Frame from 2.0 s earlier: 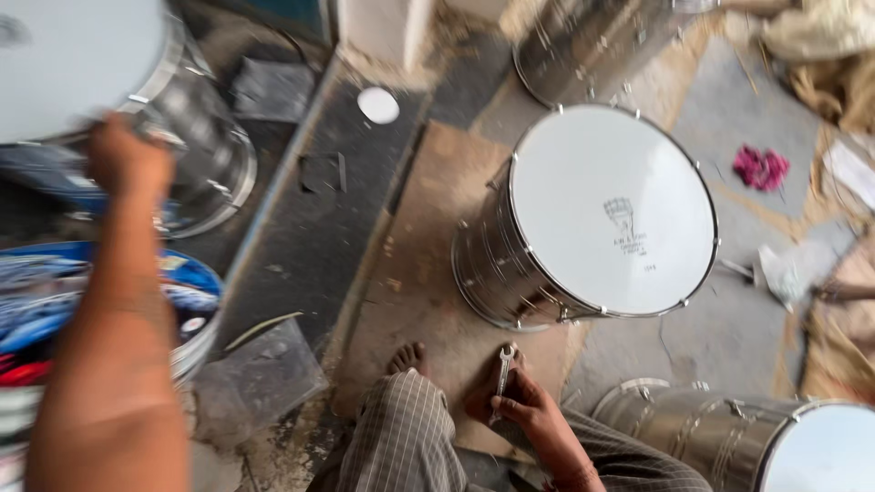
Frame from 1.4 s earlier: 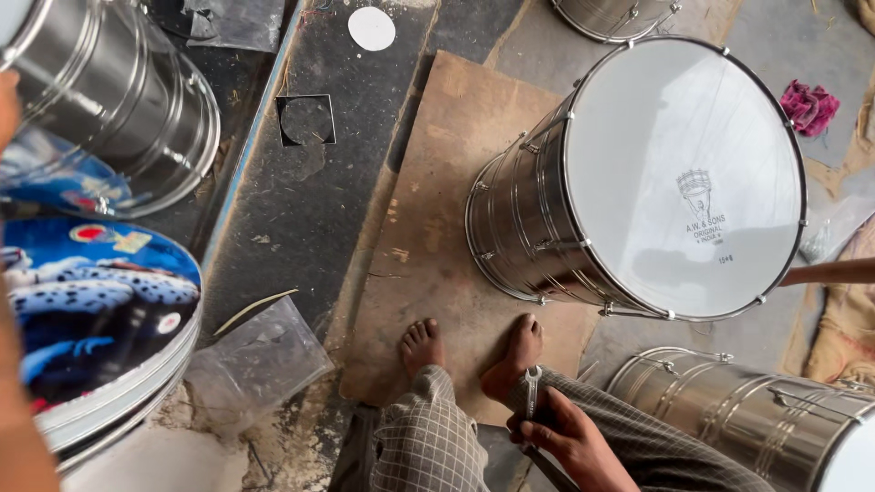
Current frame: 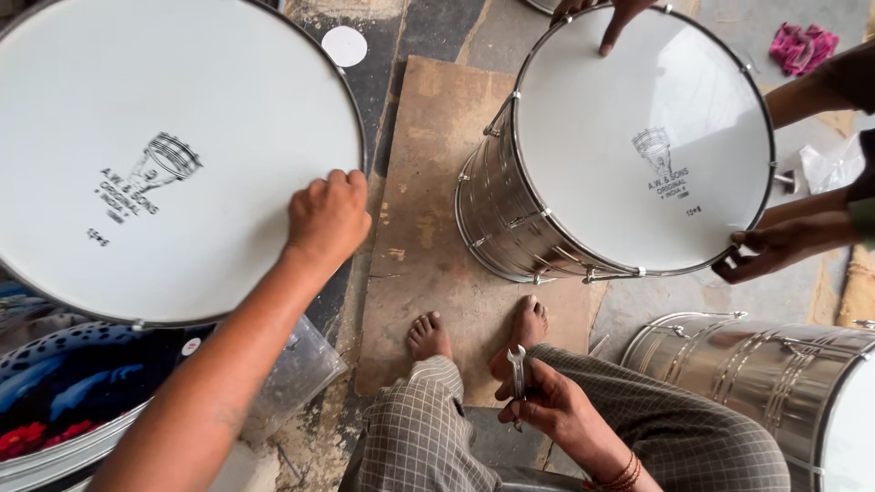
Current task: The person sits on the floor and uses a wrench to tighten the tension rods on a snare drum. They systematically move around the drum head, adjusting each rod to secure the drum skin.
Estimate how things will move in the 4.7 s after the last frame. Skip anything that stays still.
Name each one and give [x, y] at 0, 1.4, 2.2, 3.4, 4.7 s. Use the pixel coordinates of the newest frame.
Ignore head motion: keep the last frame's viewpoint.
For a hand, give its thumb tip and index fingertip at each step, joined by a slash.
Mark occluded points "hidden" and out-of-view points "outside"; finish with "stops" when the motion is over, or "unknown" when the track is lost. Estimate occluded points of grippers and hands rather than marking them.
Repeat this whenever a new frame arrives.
steel drum with white head: [171, 161] [505, 203] [556, 238] [581, 271] [576, 249]
silver open-ended wrench: [518, 377] [672, 272] [715, 256] [587, 411] [521, 346]
left hand: [349, 200]/[348, 190] [368, 109]/[346, 116] [280, 179]/[229, 191] [575, 395]/[577, 348] [567, 378]/[561, 367]
right hand: [516, 403]/[501, 374] [634, 272]/[636, 263] [687, 265]/[711, 248] [586, 408]/[585, 391] [520, 359]/[515, 351]

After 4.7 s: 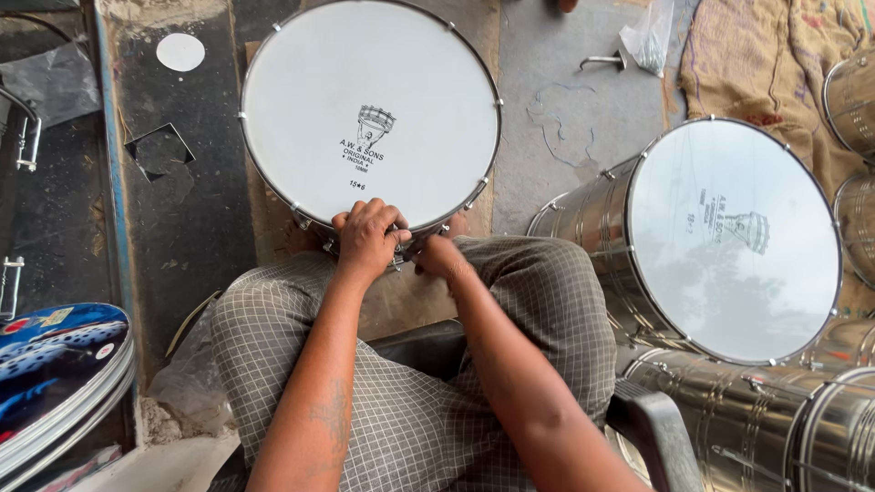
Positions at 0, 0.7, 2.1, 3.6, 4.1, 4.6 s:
silver open-ended wrench: [413, 251] [389, 265] [418, 239] [388, 277] [419, 239] [383, 282]
right hand: [415, 262]/[411, 258] [374, 263]/[372, 258] [420, 251]/[422, 249] [378, 278]/[376, 273] [416, 247]/[421, 246] [382, 274]/[382, 272]

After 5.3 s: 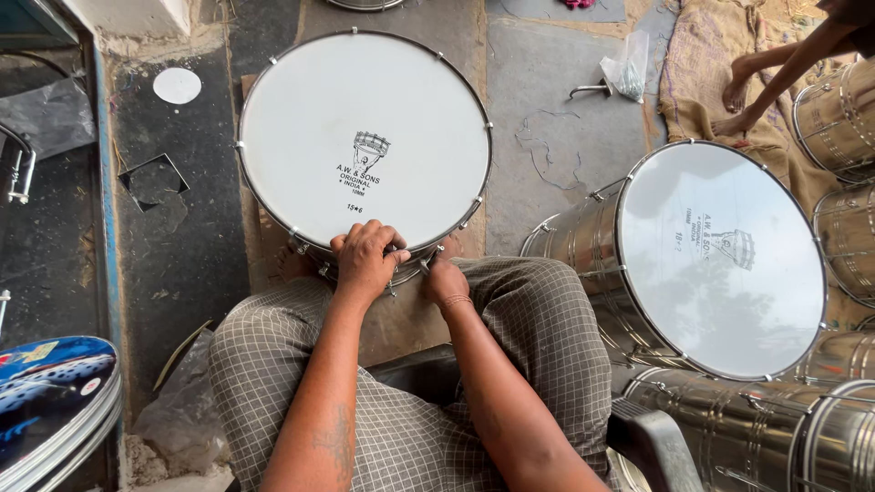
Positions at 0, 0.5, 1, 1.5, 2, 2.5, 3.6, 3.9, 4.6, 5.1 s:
silver open-ended wrench: [427, 265] [386, 282] [389, 282] [426, 262] [401, 271] [378, 311] [385, 288] [386, 277] [383, 282] [417, 263]
left hand: [411, 255]/[400, 246] [410, 253]/[400, 244] [410, 251]/[401, 243] [433, 248]/[428, 223] [536, 372]/[551, 357] [396, 249]/[386, 228] [411, 254]/[391, 245] stops
right hand: [424, 275]/[437, 260] [369, 276]/[365, 273] [374, 276]/[367, 275] [415, 268]/[417, 264] [406, 282]/[406, 278] [379, 296]/[373, 295] [378, 298]/[376, 291] [374, 278]/[373, 276] [375, 291]/[372, 289] [406, 275]/[406, 285]

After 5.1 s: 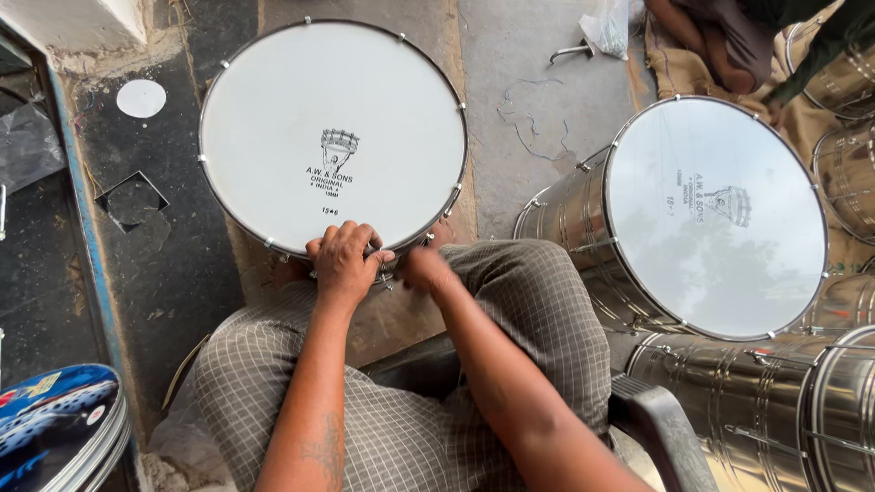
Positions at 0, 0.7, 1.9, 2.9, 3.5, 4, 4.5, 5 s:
silver open-ended wrench: [406, 262] [443, 227] [356, 311] [364, 290] [394, 283] [366, 287] [407, 257] [362, 294]
left hand: [394, 255]/[374, 247] [253, 212]/[240, 223] [380, 259]/[368, 246] stops
right hand: [396, 276]/[398, 286] [433, 214]/[430, 217] [352, 310]/[350, 307] [346, 281]/[340, 279] [384, 295]/[387, 283] [349, 279]/[343, 278] [397, 271]/[401, 267] [346, 297]/[347, 288]

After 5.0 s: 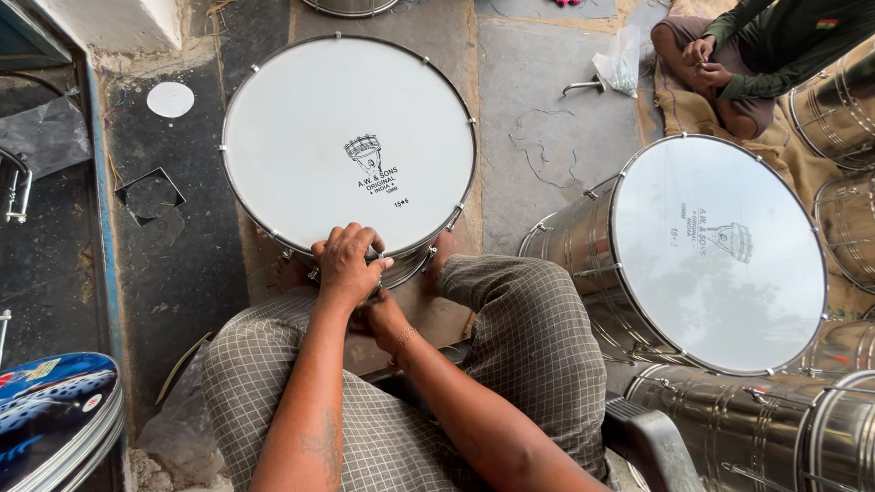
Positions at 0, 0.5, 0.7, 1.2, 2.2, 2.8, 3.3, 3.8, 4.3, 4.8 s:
silver open-ended wrench: [369, 299] [388, 289] [402, 273] [386, 306] [368, 321] [372, 299] [381, 304] [379, 294] [383, 305] [375, 292]
right hand: [353, 301]/[355, 293] [386, 292]/[381, 298] [401, 289]/[402, 283] [380, 304]/[381, 299] [362, 315]/[362, 316] [365, 289]/[360, 294] [377, 310]/[374, 308] [369, 285]/[365, 287] [385, 306]/[380, 301] [361, 282]/[358, 286]

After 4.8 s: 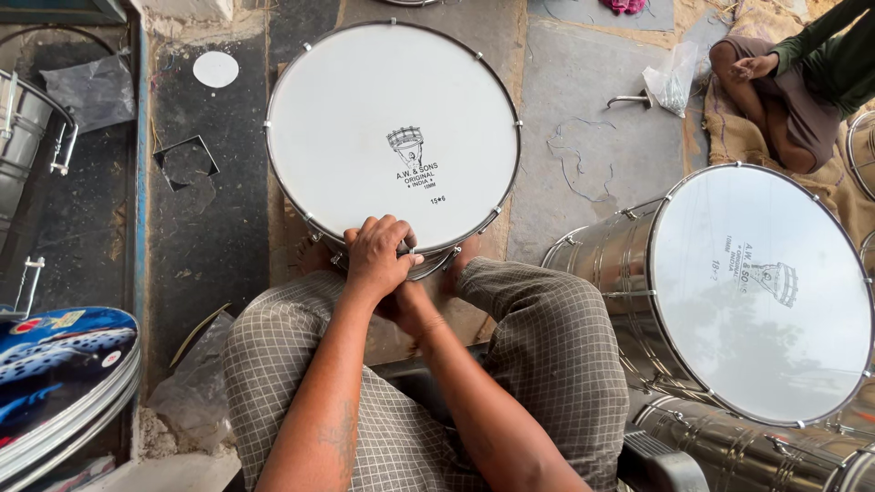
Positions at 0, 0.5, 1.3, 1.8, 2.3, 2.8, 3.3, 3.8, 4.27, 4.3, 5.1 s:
steel drum with white head: [394, 148] [385, 148] [385, 159] [393, 159] [390, 150] [399, 149] [404, 152] [418, 151] [415, 145] stops
silver open-ended wrench: [396, 287] [449, 266] [493, 206] [418, 308] [424, 289] [412, 302] [392, 298] [387, 306] [397, 289] [403, 289] [396, 285]
small dark metal hand tool: [405, 247] hidden hidden [368, 248] [365, 247] [362, 246] [359, 245] [406, 255] stops
left hand: [421, 260]/[409, 245] [372, 213]/[343, 194] [353, 248]/[345, 247] [390, 265]/[376, 242] [420, 260]/[409, 220] [460, 242]/[475, 219] [367, 257]/[354, 231] [418, 269]/[404, 246] [424, 267]/[405, 249] stops
right hand: [384, 275]/[381, 279] [441, 266]/[440, 271] [493, 212]/[495, 214] [417, 299]/[416, 289] [421, 286]/[422, 283] [408, 292]/[410, 280] [393, 295]/[394, 289] [386, 301]/[383, 297] [387, 287]/[385, 289] [396, 288]/[394, 292] [378, 279]/[378, 272]

